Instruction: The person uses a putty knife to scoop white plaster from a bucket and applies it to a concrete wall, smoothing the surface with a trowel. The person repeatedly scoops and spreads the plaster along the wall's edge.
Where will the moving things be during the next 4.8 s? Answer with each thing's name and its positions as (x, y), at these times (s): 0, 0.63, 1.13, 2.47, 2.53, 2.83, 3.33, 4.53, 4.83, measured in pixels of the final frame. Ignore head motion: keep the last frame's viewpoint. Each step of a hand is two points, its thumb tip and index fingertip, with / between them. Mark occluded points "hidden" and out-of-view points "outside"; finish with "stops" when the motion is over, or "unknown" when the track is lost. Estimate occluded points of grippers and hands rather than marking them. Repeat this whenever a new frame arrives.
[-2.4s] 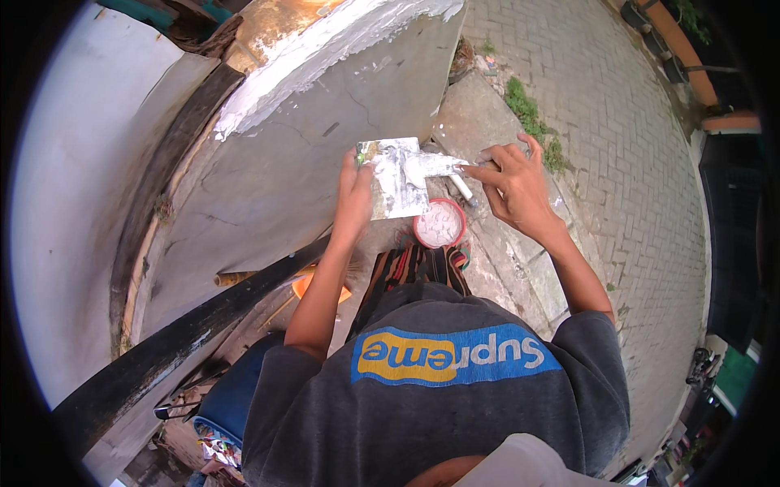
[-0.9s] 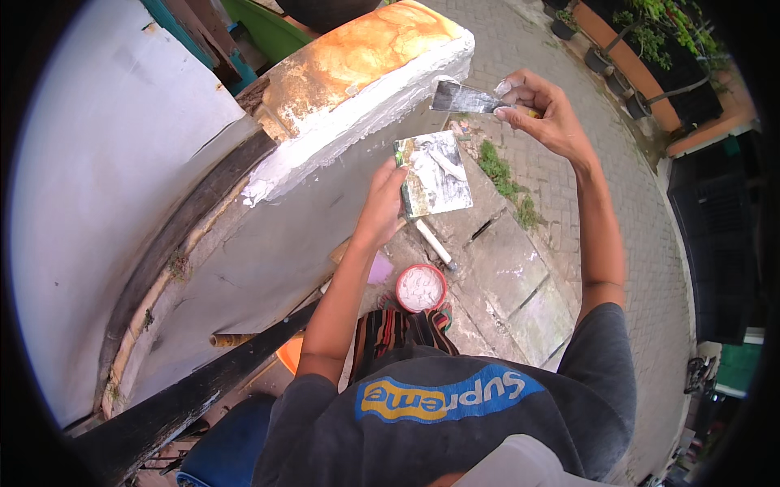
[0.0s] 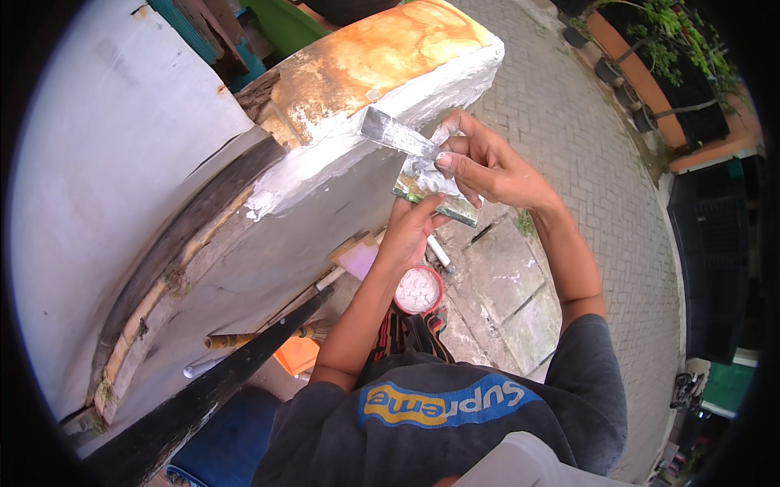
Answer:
putty knife with wooden handle: (420, 146) (446, 125) (441, 123) (474, 107) (481, 104) (432, 136) (445, 126) (461, 118) (445, 126)
left hand: (442, 193)/(441, 173) (436, 201)/(433, 182) (434, 201)/(432, 182) (437, 209)/(436, 191) (436, 208)/(435, 190) (436, 204)/(434, 185) (434, 207)/(433, 188) (428, 209)/(427, 191) (426, 210)/(425, 192)
right hand: (442, 160)/(438, 142) (461, 142)/(468, 125) (464, 144)/(470, 122) (481, 134)/(492, 118) (488, 131)/(499, 116) (451, 158)/(461, 139) (464, 146)/(475, 129) (464, 143)/(478, 130) (455, 152)/(466, 137)

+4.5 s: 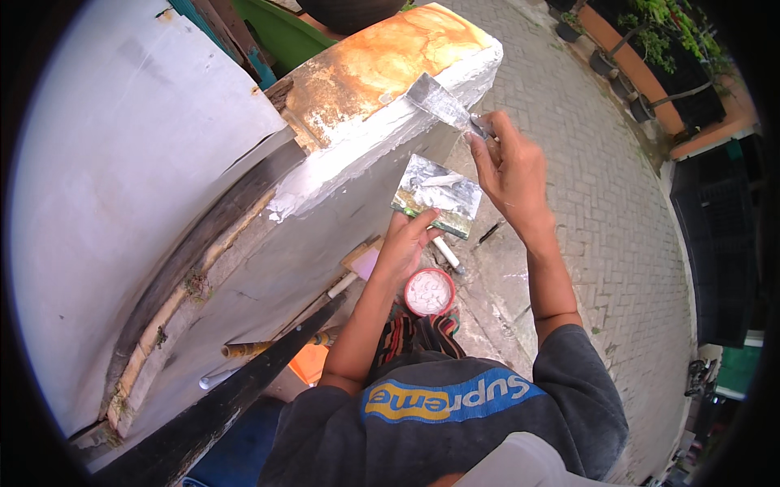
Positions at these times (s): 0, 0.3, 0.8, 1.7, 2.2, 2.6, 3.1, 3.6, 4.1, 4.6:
putty knife with wooden handle: (463, 119) (448, 128) (453, 131) (502, 234) (537, 271) (591, 295) (564, 334) (550, 345) (518, 326) (466, 303)
square plaster-smeared scraper plate: (438, 195) (437, 196) (430, 200) (448, 264) (467, 310) (475, 357) (492, 371) (483, 349) (461, 335) (409, 312)
left hand: (436, 209)/(434, 192) (434, 210)/(433, 193) (429, 215)/(428, 197) (414, 258)/(437, 243) (444, 304)/(471, 279) (469, 343)/(477, 315) (494, 353)/(504, 344) (483, 336)/(487, 328) (452, 341)/(443, 321) (403, 324)/(395, 299)
right hand: (468, 144)/(479, 130) (459, 153)/(469, 138) (464, 154)/(474, 140) (516, 242)/(514, 234) (544, 281)/(547, 267) (602, 298)/(600, 287) (578, 332)/(574, 321) (560, 345)/(559, 337) (531, 327)/(533, 320) (476, 309)/(479, 299)

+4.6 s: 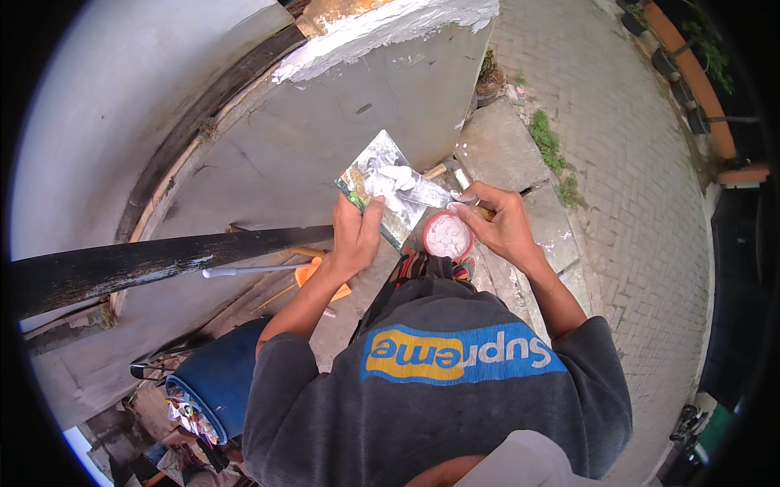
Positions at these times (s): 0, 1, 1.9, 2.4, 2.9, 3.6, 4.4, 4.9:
putty knife with wooden handle: (448, 201) (377, 81) (382, 65) (379, 74) (396, 57) (390, 43) (402, 37) (377, 58)
square plaster-smeared scraper plate: (383, 187) (382, 113) (391, 115) (388, 112) (395, 109) (368, 115) (366, 78) (365, 81)
left hand: (374, 197)/(371, 172) (381, 121)/(397, 121) (381, 126)/(396, 123) (383, 122)/(397, 119) (381, 120)/(393, 116) (373, 135)/(370, 119) (371, 89)/(368, 82) (373, 90)/(364, 80)
right hand: (457, 209)/(463, 201) (392, 79)/(382, 93) (384, 60)/(386, 57) (387, 65)/(392, 62) (398, 55)/(402, 52) (391, 53)/(400, 38) (401, 57)/(417, 34) (389, 72)/(395, 60)

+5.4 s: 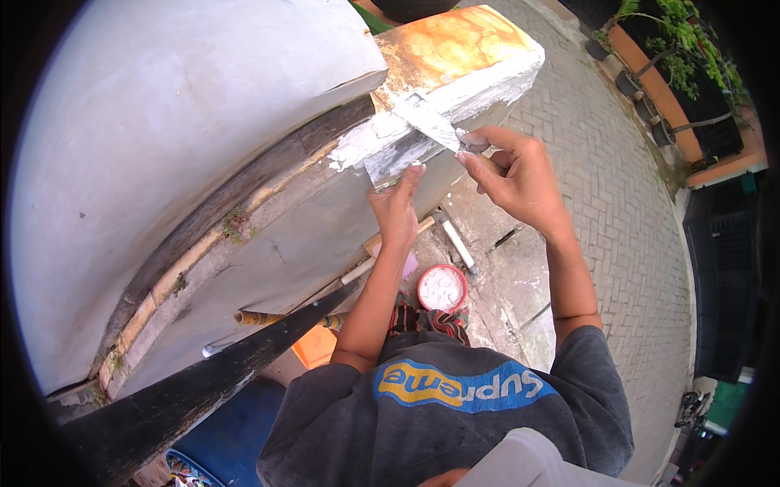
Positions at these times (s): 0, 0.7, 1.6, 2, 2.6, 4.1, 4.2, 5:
putty knife with wooden handle: (451, 140) (440, 147) (428, 162) (433, 156) (447, 142) (460, 150) (460, 149) (466, 141)
square plaster-smeared scraper plate: (405, 155) (397, 157) (392, 163) (390, 159) (394, 156) (395, 144) stops
left hand: (414, 167)/(400, 155) (412, 165)/(398, 155) (411, 166)/(397, 156) (409, 165)/(395, 153) (408, 164)/(396, 155) (401, 163)/(402, 160) (400, 163)/(402, 160) (394, 174)/(402, 156)
right hand: (465, 158)/(469, 141) (459, 168)/(460, 148) (447, 184)/(446, 159) (452, 179)/(453, 156) (456, 165)/(460, 147) (416, 154)/(440, 140) (416, 155)/(438, 141) (414, 148)/(441, 139)

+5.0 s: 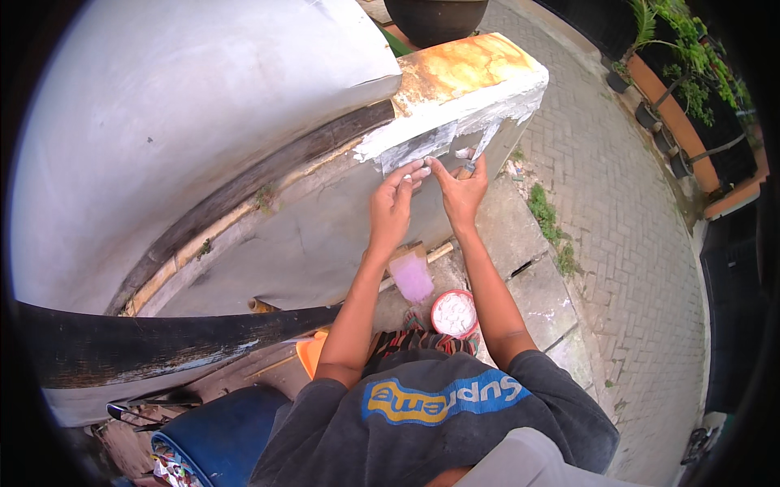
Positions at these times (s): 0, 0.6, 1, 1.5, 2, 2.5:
putty knife with wooden handle: (478, 153) (493, 148) (425, 157) (427, 164) (467, 173) (457, 167)
square plaster-smeared scraper plate: (416, 149) (416, 151) (401, 166) (402, 166) (410, 156) (399, 152)
right hand: (431, 157)/(455, 151) (487, 164)/(508, 136) (444, 193)/(424, 153) (448, 205)/(432, 171) (438, 170)/(443, 171) (433, 156)/(438, 160)

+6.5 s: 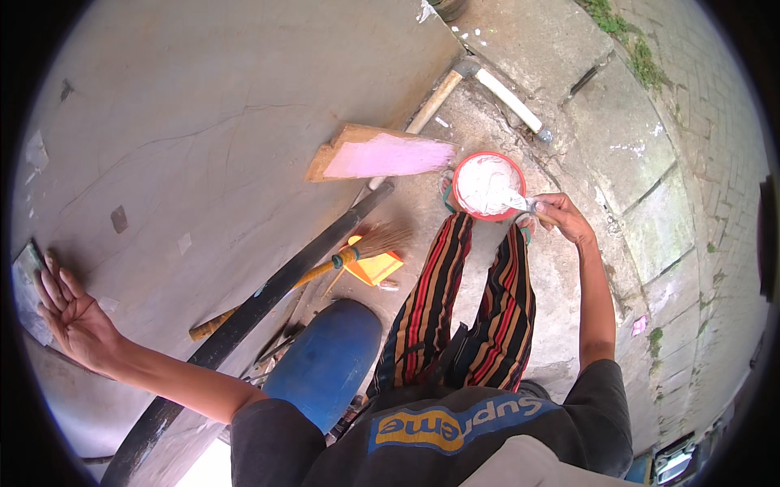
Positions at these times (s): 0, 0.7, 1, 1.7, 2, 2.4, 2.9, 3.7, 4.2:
putty knife with wooden handle: (528, 207) hidden hidden (48, 324) hidden (43, 331) hidden hidden hidden
square plaster-smeared scraper plate: (33, 290) (54, 259) (66, 265) (71, 267) (71, 248) (66, 277) (74, 254) (56, 249) (59, 258)
left hand: (40, 303)/(41, 269) (55, 279)/(54, 238) (65, 278)/(58, 250) (57, 281)/(51, 228) (64, 268)/(62, 213) (56, 289)/(45, 240) (65, 269)/(62, 215) (59, 279)/(58, 225) (62, 280)/(54, 235)

